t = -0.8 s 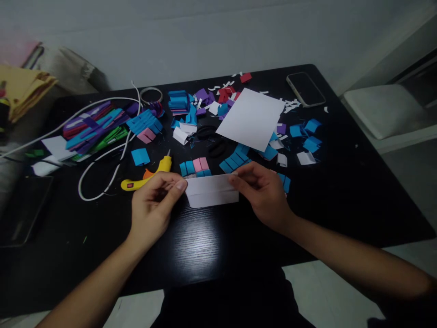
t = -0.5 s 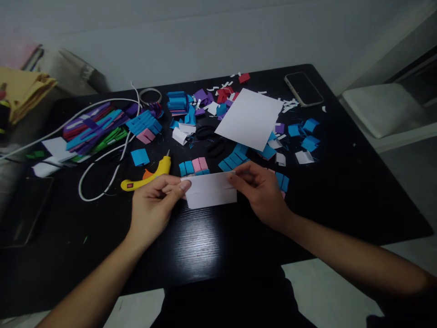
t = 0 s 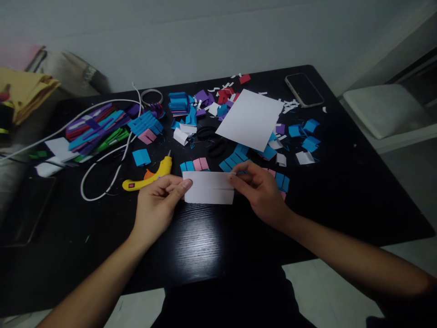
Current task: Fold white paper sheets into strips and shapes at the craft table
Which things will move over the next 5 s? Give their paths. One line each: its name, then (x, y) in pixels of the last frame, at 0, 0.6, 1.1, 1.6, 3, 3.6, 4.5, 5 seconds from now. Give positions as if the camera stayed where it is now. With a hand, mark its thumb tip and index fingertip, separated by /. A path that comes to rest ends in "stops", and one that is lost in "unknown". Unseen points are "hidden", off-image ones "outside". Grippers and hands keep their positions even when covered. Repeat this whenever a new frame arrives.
small creased white paper square: (209, 188) (213, 203) (214, 196) (213, 205) (209, 193) (210, 193) (211, 191) (210, 198)
left hand: (191, 181)/(189, 188) (186, 181)/(197, 178) (196, 188)/(197, 184) (198, 187)/(199, 195) (190, 190)/(190, 190) (191, 189)/(190, 188) (189, 185)/(187, 183) (191, 191)/(192, 190)
right hand: (226, 176)/(231, 178) (209, 215)/(211, 206) (210, 206)/(211, 197) (209, 214)/(207, 200) (224, 182)/(227, 180) (225, 181)/(226, 179) (233, 168)/(225, 174) (222, 181)/(223, 185)

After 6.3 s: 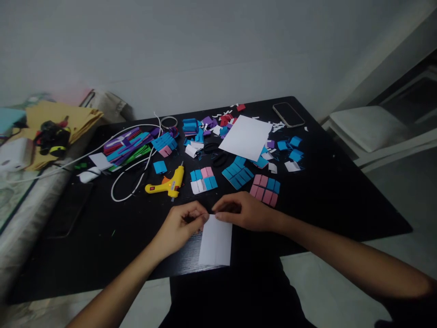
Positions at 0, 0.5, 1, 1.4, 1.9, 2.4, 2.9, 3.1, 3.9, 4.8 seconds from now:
left hand: (209, 215)/(207, 222) (205, 222)/(211, 216) (204, 230)/(214, 216) (203, 235)/(214, 216) (202, 236)/(215, 216) (203, 236)/(215, 217) (206, 234)/(215, 217) (209, 232)/(214, 218) (205, 234)/(206, 218) (197, 239)/(201, 218)
right hand: (217, 219)/(213, 214) (229, 234)/(212, 225) (230, 234)/(215, 224) (228, 235)/(220, 222) (222, 216)/(223, 221) (223, 211)/(225, 216) (231, 210)/(232, 217) (230, 214)/(226, 218) (221, 229)/(211, 217) (229, 234)/(223, 218)

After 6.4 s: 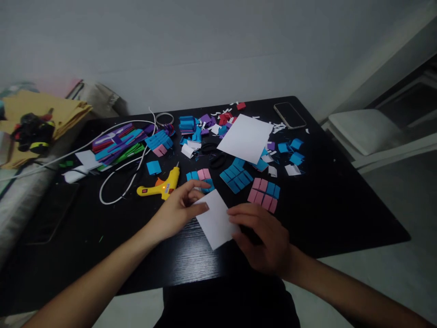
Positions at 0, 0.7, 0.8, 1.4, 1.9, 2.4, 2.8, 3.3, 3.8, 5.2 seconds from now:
small creased white paper square: (216, 219) (209, 224) (212, 225) (216, 221) (218, 222) (219, 223) (218, 222) (220, 223) (221, 224) (217, 235)
left hand: (211, 206)/(211, 189) (209, 205)/(212, 201) (209, 206)/(211, 203) (208, 207)/(213, 203) (209, 209)/(212, 203) stops
right hand: (236, 227)/(229, 219) (215, 202)/(214, 199) (216, 202)/(214, 198) (215, 203)/(216, 195) (218, 205)/(215, 196) (217, 206)/(215, 196) (216, 208)/(216, 196) (216, 207)/(215, 198) (217, 207)/(214, 197) (223, 221)/(213, 212)

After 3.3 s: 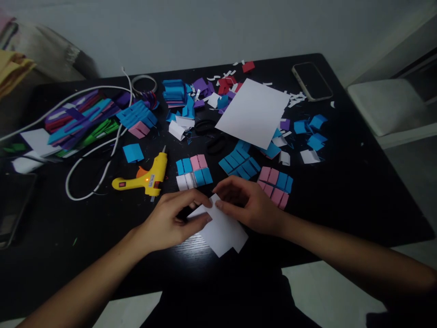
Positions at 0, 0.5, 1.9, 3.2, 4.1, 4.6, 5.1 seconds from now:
small creased white paper square: (219, 227) (219, 230) (215, 245) (218, 232) (218, 225) (216, 227) (210, 234)
left hand: (207, 215)/(210, 207) (209, 212)/(209, 207) (211, 216)/(207, 206) (206, 205)/(208, 200) (204, 201)/(205, 204) (204, 202)/(208, 199) (204, 200)/(207, 197)
right hand: (214, 208)/(213, 195) (215, 207)/(211, 194) (223, 225)/(210, 217) (220, 218)/(216, 206) (221, 214)/(217, 199) (220, 213)/(214, 201) (217, 215)/(212, 199)

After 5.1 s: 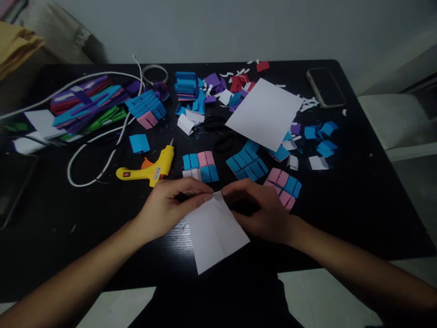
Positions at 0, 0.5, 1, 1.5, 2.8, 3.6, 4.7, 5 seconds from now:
small creased white paper square: (215, 231) (221, 232) (222, 230) (230, 233) (228, 229) (226, 243) (226, 237) (224, 233)
left hand: (211, 197)/(214, 194) (211, 202)/(214, 200) (211, 202)/(216, 201) (213, 210)/(219, 209) (212, 209)/(213, 205) (211, 209)/(220, 208) (209, 201)/(213, 197) (212, 206)/(215, 204)
right hand: (223, 213)/(220, 196) (226, 206)/(218, 203) (227, 204)/(222, 204) (223, 208)/(221, 200) (228, 226)/(226, 207) (225, 225)/(219, 211) (226, 216)/(218, 203) (225, 217)/(218, 205)

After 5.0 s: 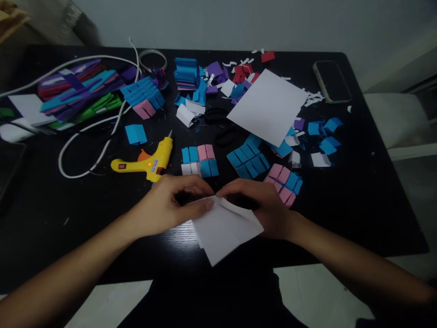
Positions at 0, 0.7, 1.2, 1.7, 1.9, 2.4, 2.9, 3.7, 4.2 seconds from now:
small creased white paper square: (223, 229) (224, 227) (221, 231) (211, 237) (214, 232) (227, 227) (215, 230) (218, 222) (214, 233)
left hand: (212, 201)/(214, 199) (209, 204)/(209, 208) (209, 208)/(213, 206) (214, 202)/(209, 200) (210, 201)/(211, 194) (213, 209)/(214, 205) (214, 199)/(209, 199) (214, 202)/(209, 197) (217, 204)/(216, 200)
right hand: (224, 213)/(218, 200) (227, 224)/(224, 205) (228, 232)/(225, 209) (223, 213)/(220, 198) (226, 208)/(221, 207) (224, 201)/(221, 198) (222, 206)/(219, 198) (226, 223)/(222, 200) (223, 211)/(226, 209)

